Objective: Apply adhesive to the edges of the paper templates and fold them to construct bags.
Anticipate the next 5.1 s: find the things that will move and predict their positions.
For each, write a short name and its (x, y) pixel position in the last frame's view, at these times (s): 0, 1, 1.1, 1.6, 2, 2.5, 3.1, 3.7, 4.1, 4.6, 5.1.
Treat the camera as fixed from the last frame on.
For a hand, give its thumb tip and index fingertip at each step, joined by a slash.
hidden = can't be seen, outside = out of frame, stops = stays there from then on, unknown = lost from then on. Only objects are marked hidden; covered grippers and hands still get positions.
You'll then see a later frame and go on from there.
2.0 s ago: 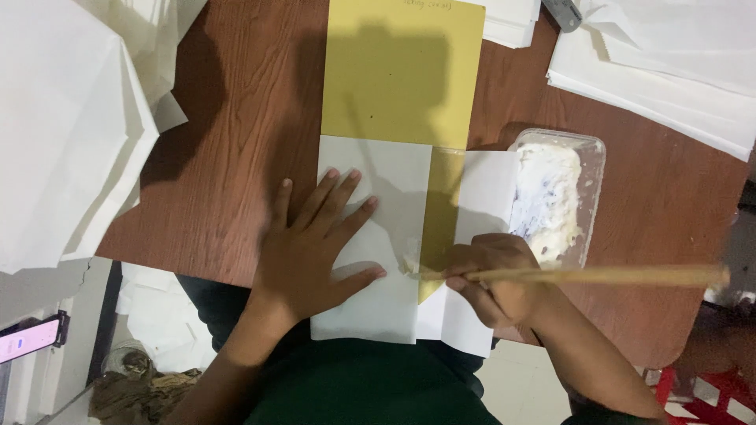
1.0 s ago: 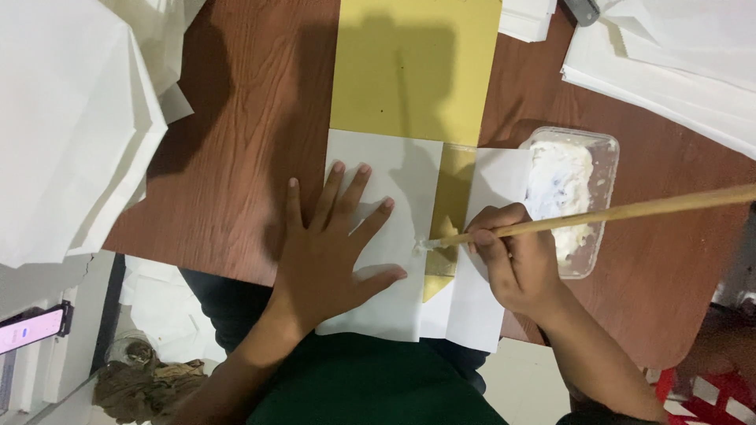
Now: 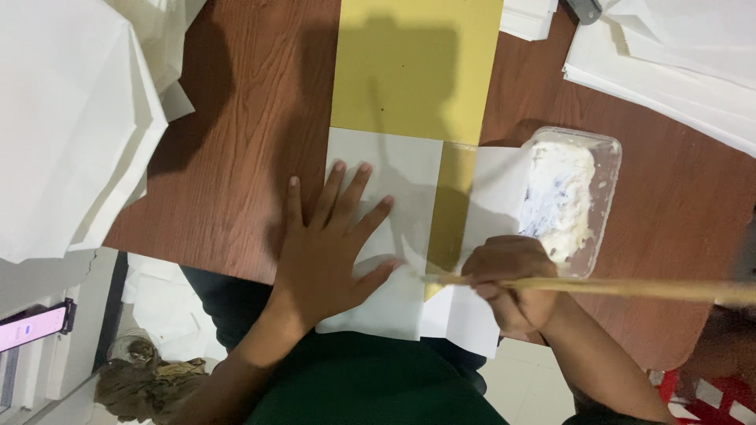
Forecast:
long wooden glue brush: (591, 286) (557, 343) (569, 343) (545, 260) (580, 317) (566, 267) (608, 285) (495, 396) (592, 380) (538, 415) outside
right hand: (479, 280)/(472, 280) (465, 280)/(465, 284) (456, 285)/(461, 289) (446, 291)/(450, 296) (456, 284)/(458, 287) (449, 280)/(451, 284) (514, 274)/(511, 265) (454, 350)/(452, 342) (498, 348)/(488, 346) (459, 338)/(456, 332) (467, 364)/(461, 358)

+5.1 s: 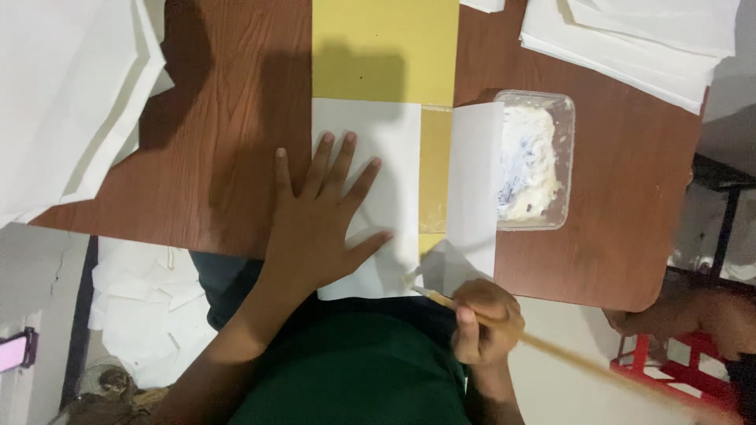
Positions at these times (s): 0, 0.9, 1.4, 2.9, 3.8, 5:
long wooden glue brush: (555, 352) (490, 343) (494, 347) (539, 358) (491, 386) (540, 376)
folded white paper sheet: (390, 201) (388, 199) (389, 199) (389, 199) (385, 196) (373, 193)
right hand: (464, 306)/(457, 306) (459, 304)/(451, 293) (463, 309)/(456, 297) (455, 318)/(450, 320) (433, 319)/(430, 308) (460, 325)/(449, 315)

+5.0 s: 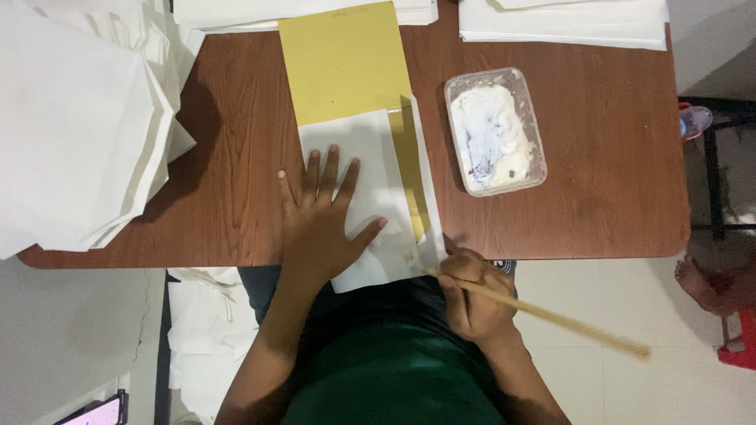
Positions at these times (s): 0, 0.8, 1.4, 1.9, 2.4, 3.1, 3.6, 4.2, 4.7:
long wooden glue brush: (534, 311) (705, 77) (601, 81) (593, 51) (608, 55) outside (641, 30) (619, 15) (602, 23)
folded white paper sheet: (371, 198) (374, 210) (370, 217) stops
left hand: (384, 220)/(356, 160) (399, 176)/(402, 144) (481, 160)/(471, 67) (481, 172)/(465, 73) (479, 173)/(464, 71) (477, 180)/(461, 63) stops
right hand: (446, 277)/(442, 276) (599, 88)/(593, 109) (524, 66)/(518, 76) (520, 86)/(528, 123) (513, 89)/(509, 106) (532, 70)/(535, 95) (543, 71)/(537, 102) (567, 61)/(560, 86) (557, 74)/(549, 95)

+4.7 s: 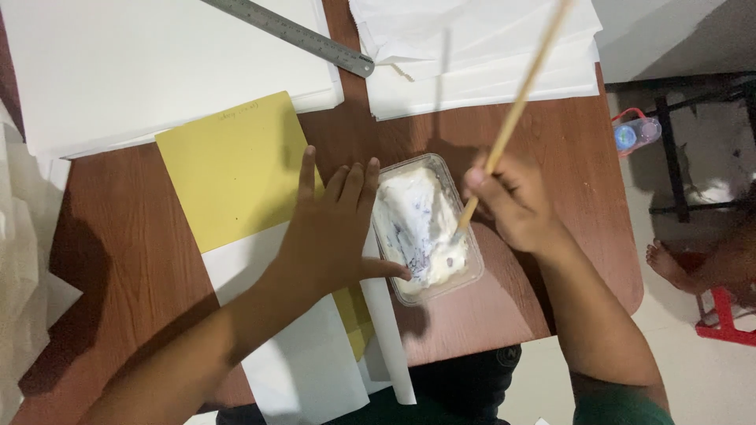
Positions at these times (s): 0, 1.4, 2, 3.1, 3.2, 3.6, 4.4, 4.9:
long wooden glue brush: (513, 118) (478, 143) (493, 332) outside outside outside (483, 362) (470, 264)
folded white paper sheet: (301, 323) (307, 310) (305, 300) (291, 309) (290, 312) (287, 313) (298, 330) (298, 330)
left hand: (411, 280)/(372, 159) (285, 361)/(258, 328) (304, 358)/(249, 291) (308, 361)/(249, 292) (307, 360)/(249, 293) (306, 360)/(248, 292) (377, 323)/(383, 321) (390, 198)/(419, 201)
right hand: (471, 177)/(468, 194) (460, 141)/(494, 125) (468, 338)/(480, 332) outside outside outside (506, 385)/(476, 338) (525, 306)/(531, 302)

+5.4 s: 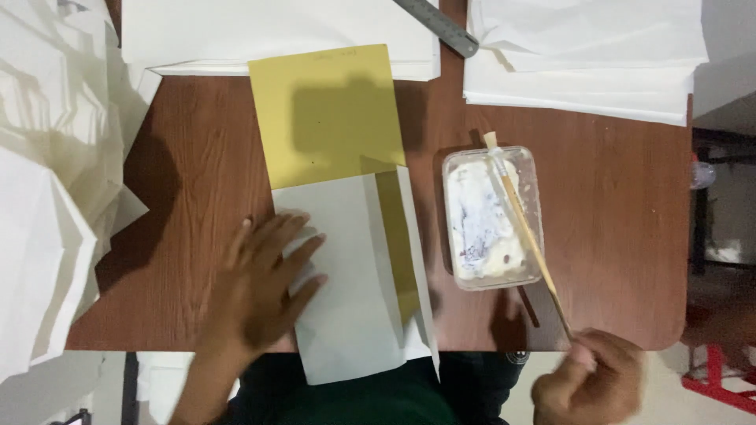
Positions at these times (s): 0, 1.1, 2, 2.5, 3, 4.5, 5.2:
folded white paper sheet: (354, 277) (334, 281) (339, 280) (340, 283) (339, 280) (344, 282) (359, 294)
left hand: (322, 275)/(322, 238) (351, 323)/(325, 240) (357, 335)/(331, 242) (358, 338)/(336, 244) (359, 335)/(336, 243) (356, 336)/(335, 245) (341, 383)/(331, 337)
right hand: (578, 346)/(576, 339) (372, 239)/(369, 237) (380, 238)/(366, 219) (372, 242)/(370, 228) (402, 304)/(393, 271) (368, 376)/(369, 286) (417, 384)/(412, 364)

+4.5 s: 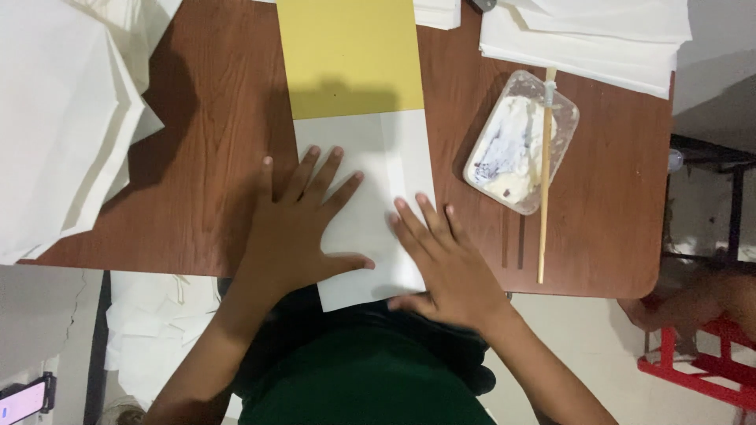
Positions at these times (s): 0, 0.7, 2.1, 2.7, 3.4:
folded white paper sheet: (369, 209) (380, 218) (370, 228) (368, 227) (360, 206)
left hand: (374, 265)/(360, 174) (354, 314)/(352, 263) (327, 280)/(354, 256) (327, 283)/(354, 266) (336, 263)/(351, 239)
right hand: (384, 303)/(390, 217) (433, 308)/(429, 289) (446, 265)/(430, 246) (384, 195)/(379, 157) (404, 248)/(401, 241)

